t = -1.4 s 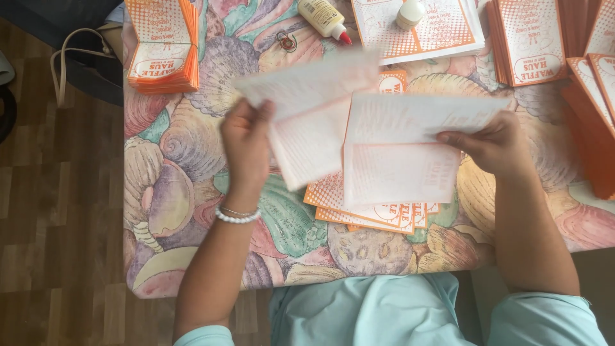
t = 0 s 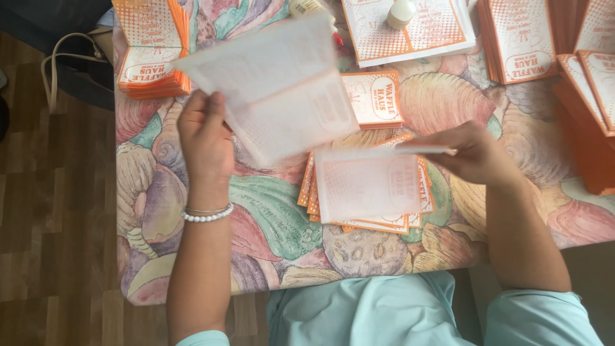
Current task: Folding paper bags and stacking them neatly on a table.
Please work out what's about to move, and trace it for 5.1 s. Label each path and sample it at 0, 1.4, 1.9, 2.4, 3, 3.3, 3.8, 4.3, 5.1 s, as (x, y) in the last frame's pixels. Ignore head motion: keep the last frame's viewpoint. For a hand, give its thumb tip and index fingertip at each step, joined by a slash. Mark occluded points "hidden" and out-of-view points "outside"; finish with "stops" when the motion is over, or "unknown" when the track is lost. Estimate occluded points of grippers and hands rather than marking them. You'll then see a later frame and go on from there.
Waffle Haus paper bag: (277, 91) (375, 220) (375, 220) (375, 220) (375, 220) hidden hidden hidden hidden
Waffle Haus paper bag: hidden hidden hidden hidden (366, 155) (353, 232) (353, 232) hidden hidden
Waffle Haus paper bag: hidden hidden hidden hidden hidden hidden (350, 167) (347, 222) hidden
Waffle Haus paper bag: hidden (489, 60) (387, 167) (384, 144) (546, 99) (506, 83) (456, 161) (425, 166) (339, 189)
left hand: (223, 93)/(226, 104) (318, 147)/(334, 137) (340, 156)/(338, 161) (331, 143)/(334, 137) (307, 144)/(316, 137) (325, 166)/(343, 161) (324, 154)/(328, 140) (310, 173)/(320, 189) (375, 245)/(399, 204)
right hand: (425, 154)/(413, 149) (513, 78)/(510, 70) (429, 162)/(423, 123) (418, 138)/(424, 117) (588, 90)/(595, 109) (539, 113)/(526, 83) (501, 149)/(489, 133) (475, 173)/(434, 158) (503, 87)/(520, 70)

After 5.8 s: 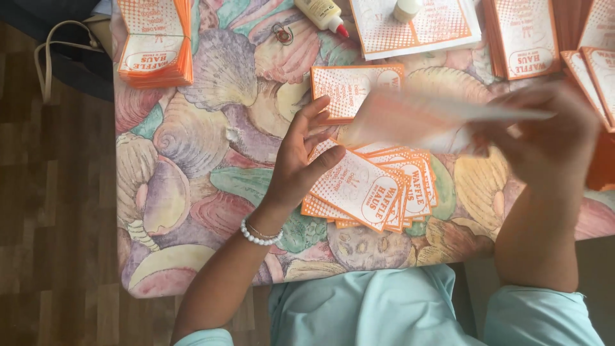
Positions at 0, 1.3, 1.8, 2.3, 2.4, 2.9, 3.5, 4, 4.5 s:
Waffle Haus paper bag: hidden (355, 190) (378, 220) hidden hidden hidden hidden hidden hidden
Waffle Haus paper bag: (432, 117) (541, 106) (412, 158) (474, 154) (488, 153) (376, 179) (376, 189) stops
Waffle Haus paper bag: hidden hidden hidden hidden hidden hidden (522, 32) (418, 125) (385, 160)
left hand: (341, 150)/(330, 102) (319, 152)/(328, 150) (346, 148)/(354, 137) (329, 159)/(339, 166) (320, 166)/(336, 171) (378, 190)/(394, 164) (390, 197)/(377, 172) (346, 143)/(345, 104) (343, 143)/(343, 133)
right hand: (476, 113)/(507, 107) (545, 113)/(559, 112) (461, 143)/(450, 113) unknown

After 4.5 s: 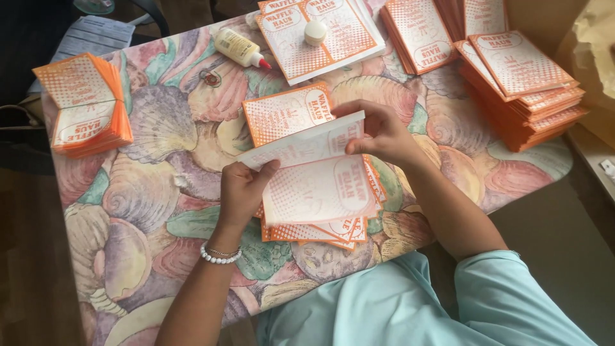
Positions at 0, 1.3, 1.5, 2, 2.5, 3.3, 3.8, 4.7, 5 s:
Waffle Haus paper bag: hidden hidden hidden (325, 158) (314, 214) hidden hidden hidden hidden
Waffle Haus paper bag: (312, 173) (248, 131) (303, 165) (234, 173) (265, 179) (306, 216) (296, 222) stops
Waffle Haus paper bag: hidden hidden hidden hidden hidden (419, 28) (317, 162) (317, 146) (185, 111)
left hand: (279, 165)/(278, 156) (207, 137)/(209, 132) (257, 154)/(261, 156) (214, 144)/(218, 159) (209, 156)/(219, 154) (275, 183)/(291, 183) (270, 171)/(264, 140) (257, 155)/(262, 146) (149, 137)/(152, 140)
right hand: (344, 152)/(337, 114) (367, 183)/(335, 133) (349, 151)/(347, 91) (354, 133)/(354, 125) (366, 180)/(327, 159) (430, 60)/(427, 77) (361, 149)/(369, 134) (355, 124)/(354, 106) (362, 137)/(364, 144)

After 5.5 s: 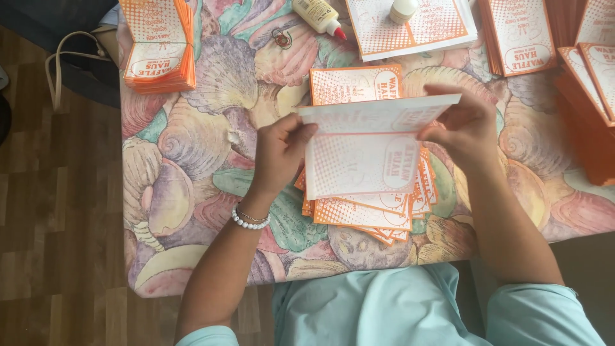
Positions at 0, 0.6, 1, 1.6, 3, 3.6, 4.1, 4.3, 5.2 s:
Waffle Haus paper bag: (365, 146) (275, 107) (371, 178) (373, 189) (370, 213) (370, 213) hidden hidden hidden
Waffle Haus paper bag: hidden hidden hidden hidden hidden (288, 99) (367, 190) (367, 201) hidden
Waffle Haus paper bag: hidden hidden hidden (519, 30) (378, 152) (386, 160) (553, 71) (460, 103) (450, 124)
left hand: (313, 126)/(315, 133) (231, 90)/(228, 109) (314, 153)/(335, 154) (359, 182)/(381, 175) (323, 132)/(331, 130) (230, 90)/(231, 104) (321, 158)/(335, 160) (321, 170)/(338, 132) (319, 155)/(333, 166)
right hand: (421, 133)/(428, 93) (427, 137)/(429, 142) (476, 86)/(479, 57) (516, 67)/(505, 77) (412, 145)/(424, 115) (425, 136)/(422, 130) (569, 80)/(580, 67) (490, 114)/(485, 93) (454, 129)/(427, 105)

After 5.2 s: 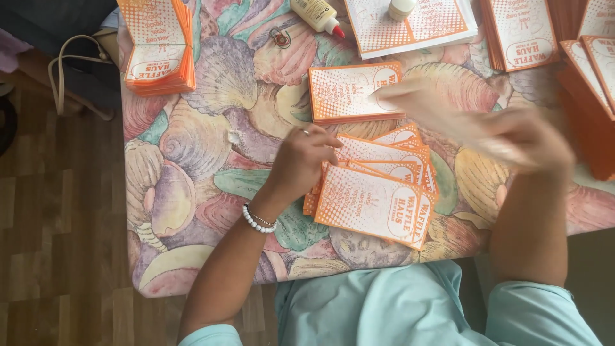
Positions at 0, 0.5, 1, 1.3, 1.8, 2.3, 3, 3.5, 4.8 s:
Waffle Haus paper bag: (452, 120) (368, 180) (369, 188) (380, 221) (380, 221) (380, 221) hidden hidden hidden
Waffle Haus paper bag: hidden hidden hidden hidden hidden (400, 148) (356, 205) (356, 205) hidden
Waffle Haus paper bag: hidden hidden (506, 32) (442, 96) (376, 160) (329, 153) (341, 133) (370, 139) (376, 218)
left hand: (320, 154)/(335, 165) (383, 203)/(395, 168) (385, 196)/(375, 165) (334, 138)/(333, 111) (335, 140)/(337, 140) (322, 128)/(327, 120) (289, 112)/(285, 120) (301, 115)/(299, 117) (330, 181)/(320, 154)
right hand: (456, 125)/(427, 101) (471, 80)/(506, 39) (521, 63)/(518, 76) (474, 104)/(495, 88) (452, 158)/(431, 93) (426, 126)/(431, 113) (440, 146)/(428, 86) (419, 129)/(426, 105) (363, 169)/(360, 133)

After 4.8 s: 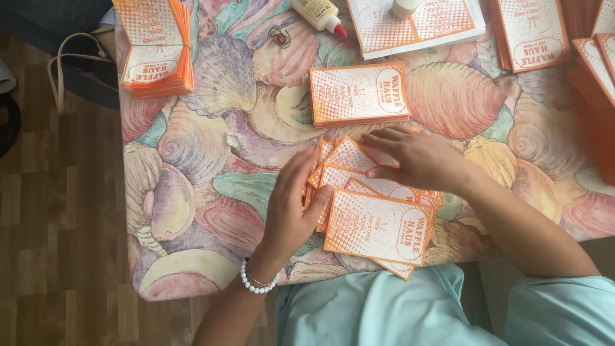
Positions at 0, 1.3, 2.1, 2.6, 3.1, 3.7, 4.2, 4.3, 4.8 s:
stack of folded orange-and-white paper bags: (370, 197) (375, 182) (394, 163) (392, 159) (400, 166) (395, 166) (389, 169) (377, 176) (366, 178)
left hand: (330, 188)/(321, 160) (340, 201)/(326, 176) (347, 181)/(336, 140) (357, 188)/(333, 134) (353, 192)/(319, 122) (327, 169)/(326, 119) (320, 163)/(329, 126) (317, 163)/(331, 130) (308, 161)/(333, 144)
right hand: (364, 175)/(362, 137) (408, 202)/(444, 102) (408, 173)/(439, 104) (404, 171)/(426, 107) (407, 168)/(425, 109) (401, 176)/(433, 106) (414, 205)/(447, 122) (386, 209)/(394, 134) (342, 229)/(329, 143)

